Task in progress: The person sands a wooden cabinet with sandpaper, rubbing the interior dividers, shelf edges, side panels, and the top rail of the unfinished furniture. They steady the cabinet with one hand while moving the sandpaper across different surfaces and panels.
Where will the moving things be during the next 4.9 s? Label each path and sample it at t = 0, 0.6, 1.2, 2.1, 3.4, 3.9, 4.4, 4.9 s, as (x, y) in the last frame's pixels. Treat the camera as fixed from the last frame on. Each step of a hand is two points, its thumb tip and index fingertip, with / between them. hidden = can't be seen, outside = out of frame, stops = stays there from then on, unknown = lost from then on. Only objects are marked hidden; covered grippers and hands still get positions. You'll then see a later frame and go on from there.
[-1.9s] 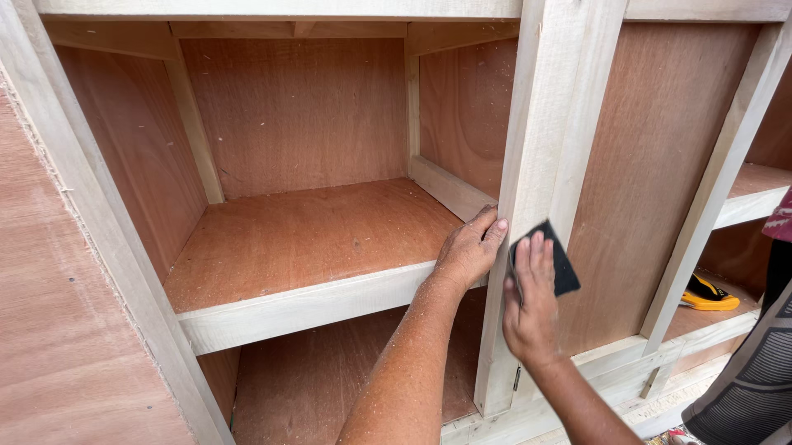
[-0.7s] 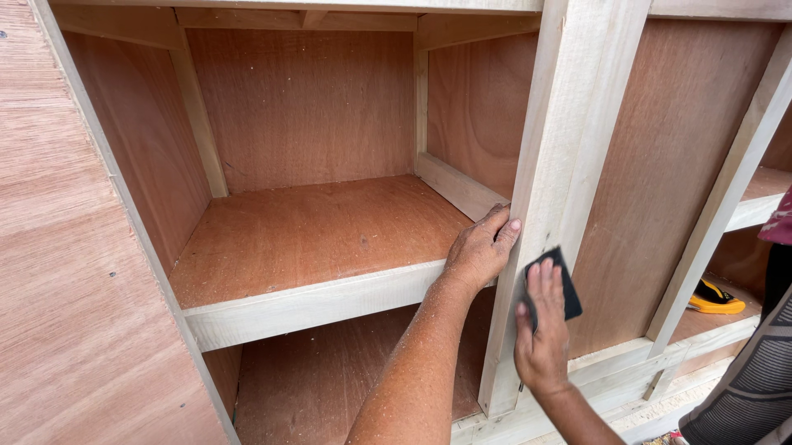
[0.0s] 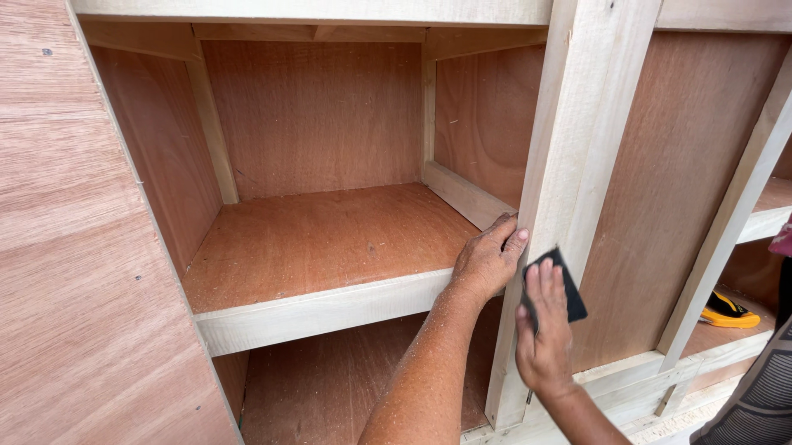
dark gray folded sandpaper: (553, 288) (559, 252) (568, 227) (580, 147) (586, 164) (567, 241) (552, 286) (568, 277)
left hand: (526, 228)/(519, 219) (519, 228)/(519, 220) (507, 213)/(511, 223) (499, 216)/(515, 226) (500, 228)/(520, 228) (504, 224)/(517, 233) (503, 225)/(517, 235) (504, 227)/(519, 229)
right hand: (523, 305)/(535, 265) (523, 269)/(531, 228) (534, 248)/(539, 205) (538, 175)/(547, 127) (545, 182)/(561, 140) (539, 254)/(555, 215) (531, 294)/(543, 258) (541, 280)/(562, 245)

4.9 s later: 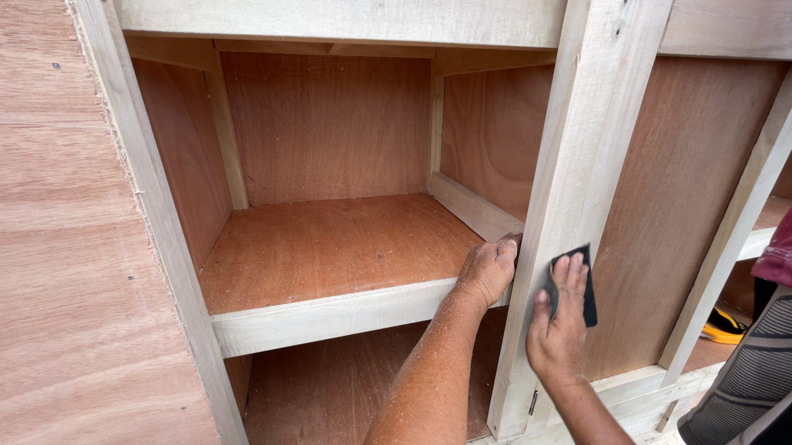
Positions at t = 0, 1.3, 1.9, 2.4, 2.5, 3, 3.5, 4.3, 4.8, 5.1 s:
dark gray folded sandpaper: (570, 288) (568, 279) (545, 309) (559, 245) (546, 311) (550, 352) (559, 332) (577, 164) (608, 172) (586, 274)
left hand: (508, 238)/(522, 240) (507, 239)/(521, 240) (494, 222)/(517, 227) (475, 213)/(492, 223) (475, 215)/(496, 226) (472, 221)/(482, 231) (466, 222)/(481, 229) (474, 233)/(487, 235) (479, 234)/(492, 240) (490, 240)/(497, 255)
right hand: (544, 291)/(565, 257) (528, 284)/(545, 243) (511, 318)/(511, 277) (522, 269)/(522, 224) (509, 324)/(499, 282) (531, 369)/(495, 320) (524, 343)/(502, 294) (530, 192)/(541, 145) (563, 182)/(590, 141) (550, 269)/(583, 236)

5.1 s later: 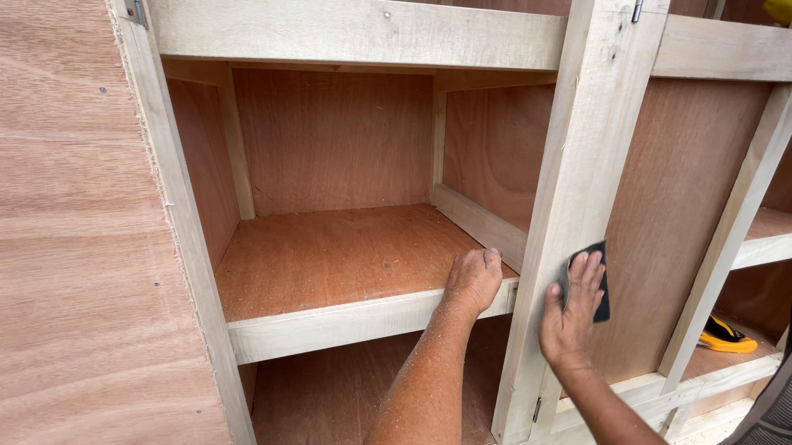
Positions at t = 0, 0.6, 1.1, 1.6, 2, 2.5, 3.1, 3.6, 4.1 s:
dark gray folded sandpaper: (585, 283) (613, 187) (582, 298) (606, 220) (575, 321) (586, 386) (561, 413) (574, 405) (599, 417)
left hand: (492, 250)/(499, 264) (506, 243)/(502, 247) (554, 189)/(532, 185) (551, 211)/(528, 207) (550, 209)/(527, 205) (552, 244)/(583, 187) (562, 308)/(595, 272) (568, 344)/(585, 303) (564, 342)/(584, 304)
right hand: (551, 278)/(582, 246) (604, 177)/(615, 169) (574, 278)/(590, 252) (605, 206)/(592, 199) (571, 302)/(554, 300) (574, 369)/(574, 366) (553, 395)/(581, 391) (560, 397)/(591, 390) (572, 387)/(596, 377)

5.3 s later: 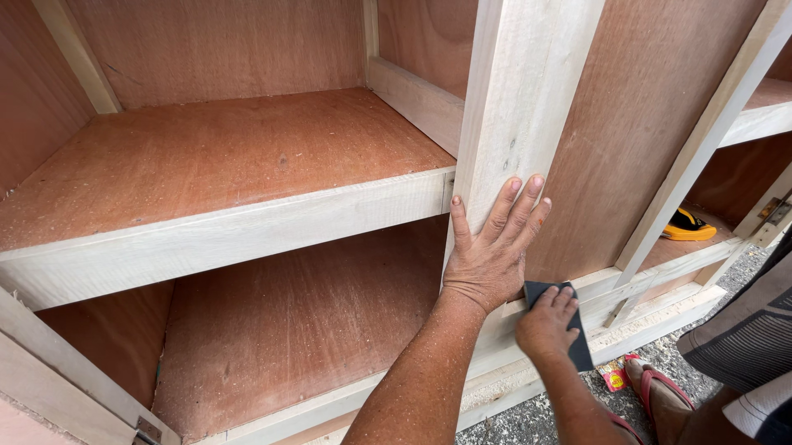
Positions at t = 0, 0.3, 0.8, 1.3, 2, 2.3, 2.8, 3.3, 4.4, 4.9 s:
dark gray folded sandpaper: (558, 321) (564, 319) (591, 301) (602, 287) (524, 334) (534, 323) (504, 326) (518, 323) (491, 333) (497, 322)
right hand: (535, 312)/(562, 280) (539, 308)/(576, 276) (574, 302)/(597, 262) (577, 291)/(605, 256) (510, 340)/(532, 292) (506, 335)/(534, 289) (481, 331)/(525, 297) (492, 328)/(528, 290) (469, 344)/(510, 306) (464, 335)/(502, 300)

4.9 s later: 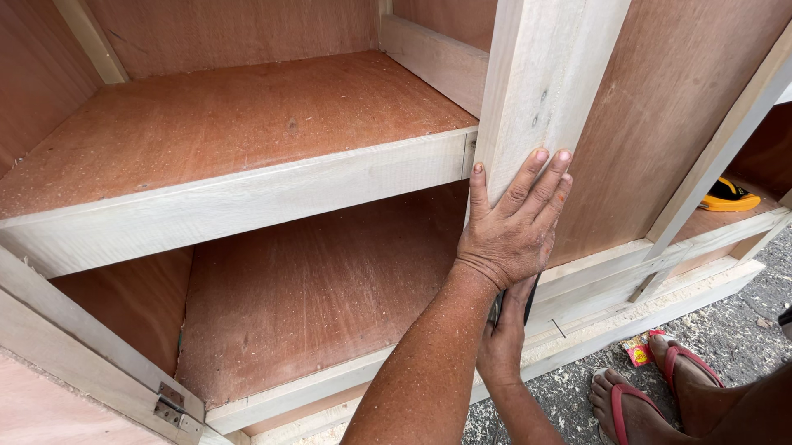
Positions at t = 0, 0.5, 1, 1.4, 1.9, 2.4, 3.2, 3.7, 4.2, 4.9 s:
dark gray folded sandpaper: (516, 297) (559, 281) (554, 286) (571, 284) (607, 273) (624, 286) (594, 297) (540, 263) (500, 307) (401, 375)
left hand: (552, 227)/(566, 181) (553, 228)/(568, 179) (546, 242)/(570, 190) (541, 240)/(564, 192) (542, 240)/(566, 193) (544, 242)/(567, 195) (542, 236)/(571, 190) (535, 257)/(549, 208) (510, 282)/(523, 239) (392, 299)/(408, 265)
right hand: (481, 310)/(521, 275) (531, 303)/(569, 260) (532, 300)/(567, 262) (567, 264)/(599, 253) (601, 263)/(625, 256) (588, 263)/(609, 236) (568, 277)/(579, 246) (534, 256)/(518, 250) (479, 307)/(513, 281) (361, 391)/(359, 347)

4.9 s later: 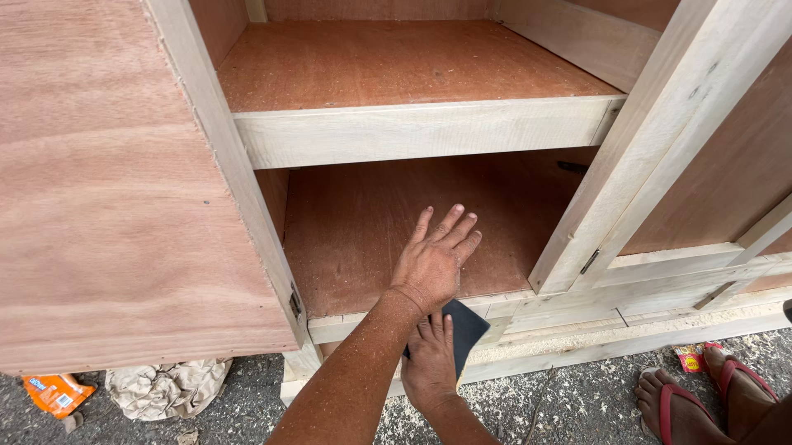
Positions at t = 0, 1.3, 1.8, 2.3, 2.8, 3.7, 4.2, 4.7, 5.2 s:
dark gray folded sandpaper: (449, 336) (474, 312) (417, 324) (395, 336) (386, 329) (487, 312) (487, 321) (496, 316) (500, 315)
left hand: (458, 262)/(478, 234) (384, 245)/(377, 204) (381, 246)/(376, 206) (377, 244)/(372, 208) (377, 246)/(369, 214) (444, 278)/(434, 245) (455, 300)/(444, 265) (457, 300)/(448, 267) (461, 301)/(450, 269)
right hand: (409, 344)/(413, 304) (431, 330)/(437, 287) (389, 351)/(382, 306) (387, 365)/(362, 327) (383, 360)/(346, 334) (455, 317)/(487, 288) (470, 311)/(510, 304) (485, 310)/(521, 301) (492, 312)/(526, 304)

